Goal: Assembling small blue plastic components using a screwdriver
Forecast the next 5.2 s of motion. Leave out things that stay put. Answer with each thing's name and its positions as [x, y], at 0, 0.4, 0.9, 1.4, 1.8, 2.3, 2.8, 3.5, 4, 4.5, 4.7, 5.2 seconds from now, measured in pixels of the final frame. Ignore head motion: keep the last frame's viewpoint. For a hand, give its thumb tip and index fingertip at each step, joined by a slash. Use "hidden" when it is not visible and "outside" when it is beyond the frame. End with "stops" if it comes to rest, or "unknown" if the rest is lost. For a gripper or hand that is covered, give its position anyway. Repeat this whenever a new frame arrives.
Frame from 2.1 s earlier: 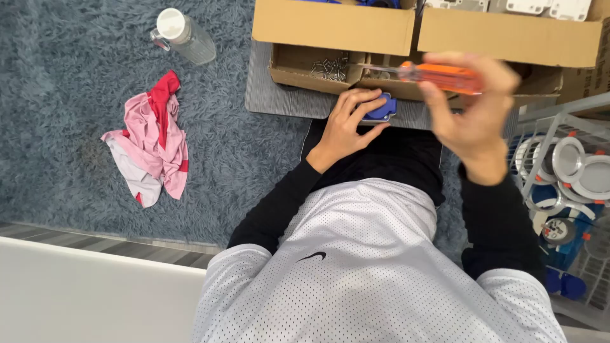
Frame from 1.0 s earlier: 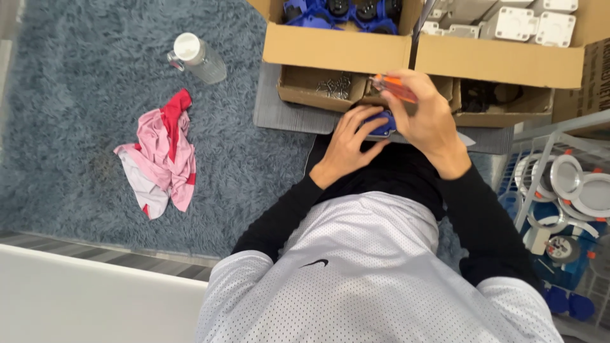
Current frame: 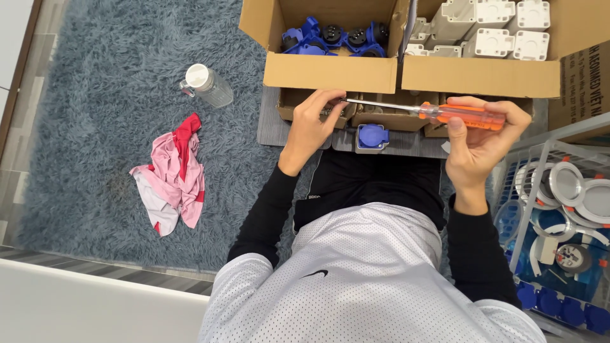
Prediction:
orange-handled screwdriver: [434, 112] [438, 115] [439, 139] [403, 169] [364, 161] [320, 127] [359, 122] [367, 126] [368, 124] stops
small metal screw: [343, 100] [340, 102] [344, 123] [339, 188] [345, 173] [353, 149] hidden hidden hidden hidden hidden hidden
left hand: [344, 104]/[345, 95] [339, 104]/[343, 96] [343, 124]/[345, 117] [373, 191]/[369, 154] [368, 174]/[368, 150] [344, 135]/[304, 103] [377, 136]/[357, 98] [362, 115]/[385, 100] [361, 113]/[390, 95] [364, 112]/[396, 97] [386, 120]/[396, 96] [385, 122]/[396, 100]
right hand: [457, 116]/[489, 108] [460, 117]/[492, 112] [457, 144]/[498, 139] [410, 166]/[438, 131] [368, 165]/[386, 140] [370, 153]/[392, 129] stops

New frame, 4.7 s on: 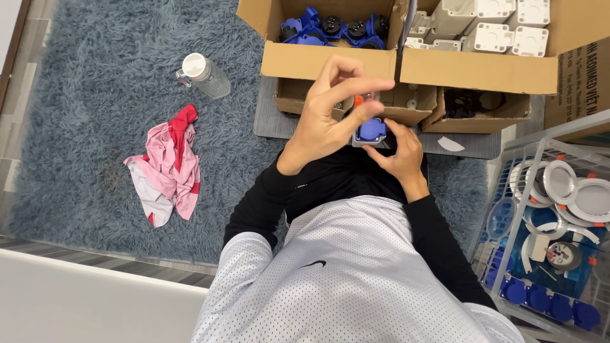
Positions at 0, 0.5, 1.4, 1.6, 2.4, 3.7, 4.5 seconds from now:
left hand: [380, 104]/[390, 79] [379, 106]/[391, 83] [371, 100]/[387, 78] [360, 92]/[388, 73] [364, 95]/[389, 82] [378, 103]/[388, 79] [369, 99]/[394, 78]

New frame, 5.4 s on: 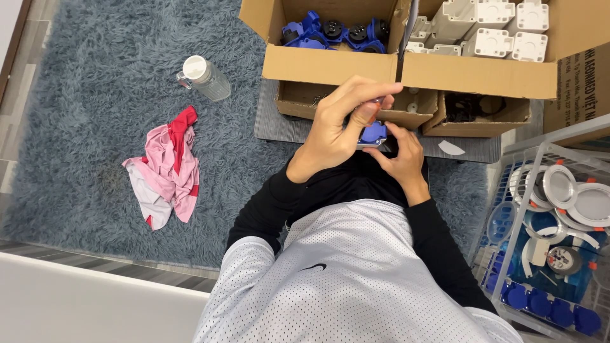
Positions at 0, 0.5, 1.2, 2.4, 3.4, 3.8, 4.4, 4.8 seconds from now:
left hand: [374, 102]/[399, 85] [379, 106]/[398, 83] [384, 106]/[407, 87] [374, 102]/[401, 84] [384, 107]/[404, 78] [390, 114]/[400, 80] [375, 104]/[400, 82] [376, 105]/[401, 85]

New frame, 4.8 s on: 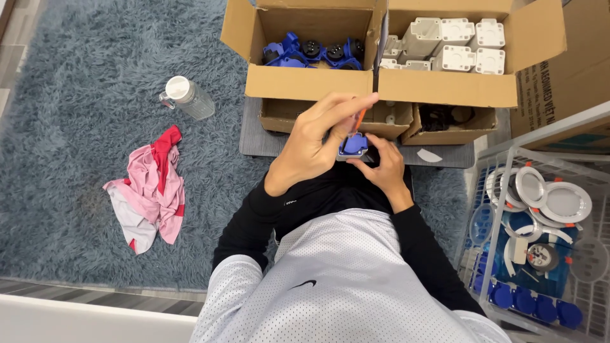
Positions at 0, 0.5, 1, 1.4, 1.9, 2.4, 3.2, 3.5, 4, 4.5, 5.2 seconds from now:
orange-handled screwdriver: [357, 122] [355, 123] [358, 125] [322, 97] [281, 99] [291, 100] [279, 121] [298, 140] [308, 144] [304, 137] [288, 129]
small metal screw: hidden hidden hidden hidden hidden hidden hidden [361, 139] [370, 152] [373, 155] [344, 138]
left hand: [354, 119]/[375, 99] [368, 128]/[375, 99] [371, 134]/[378, 98] [340, 109]/[321, 66] [295, 99]/[270, 86] [303, 102]/[285, 86] [296, 133]/[248, 114] [305, 160]/[253, 129] [315, 160]/[268, 122] [313, 150]/[262, 111] [299, 138]/[246, 104]
right hand: [348, 159]/[367, 133] [348, 158]/[368, 134] [348, 159]/[367, 135] [347, 160]/[368, 137] [346, 160]/[368, 137] [345, 159]/[367, 137] [349, 163]/[371, 132] [366, 156]/[374, 137] [372, 157]/[377, 152] [372, 158]/[379, 157] [336, 150]/[354, 130]

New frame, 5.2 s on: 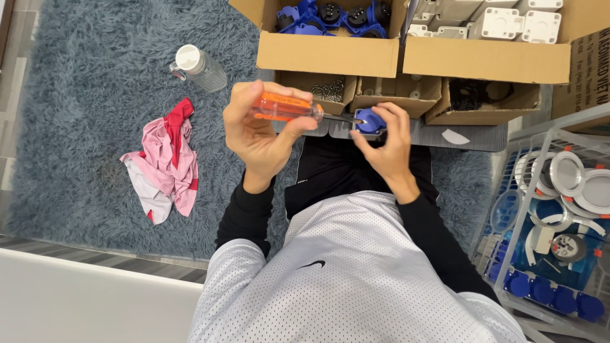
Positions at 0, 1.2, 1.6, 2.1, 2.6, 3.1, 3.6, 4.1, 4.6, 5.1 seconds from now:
orange-handled screwdriver: [300, 111] [344, 90] [364, 82] [370, 87] [366, 86] [370, 91] [371, 91] [373, 94] stops
left hand: [312, 120]/[254, 81] [364, 94]/[340, 71] [389, 95]/[377, 47] [368, 76]/[394, 55] [382, 84]/[394, 60] [388, 91]/[399, 61] [386, 89]/[397, 68] [374, 80]/[400, 64] [371, 79]/[400, 64] [375, 85]/[404, 64]
right hand: [353, 130]/[374, 109] [364, 138]/[382, 119] stops

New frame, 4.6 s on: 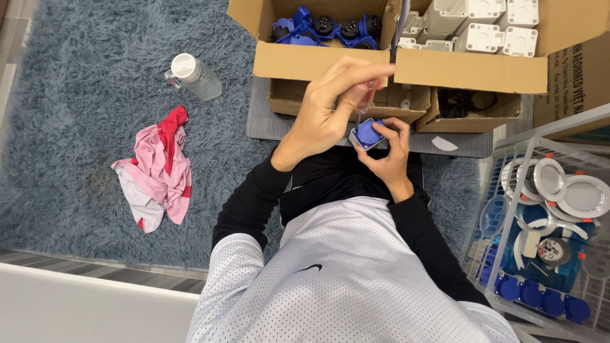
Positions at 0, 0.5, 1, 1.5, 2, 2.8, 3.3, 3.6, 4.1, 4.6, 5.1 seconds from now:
left hand: [365, 83]/[392, 70] [370, 89]/[396, 70] [361, 85]/[391, 70] [363, 84]/[390, 68] [383, 102]/[393, 65] [371, 95]/[393, 75] [373, 89]/[396, 73] [382, 107]/[396, 79] [365, 84]/[397, 64] [368, 90]/[397, 72] [378, 99]/[399, 71]

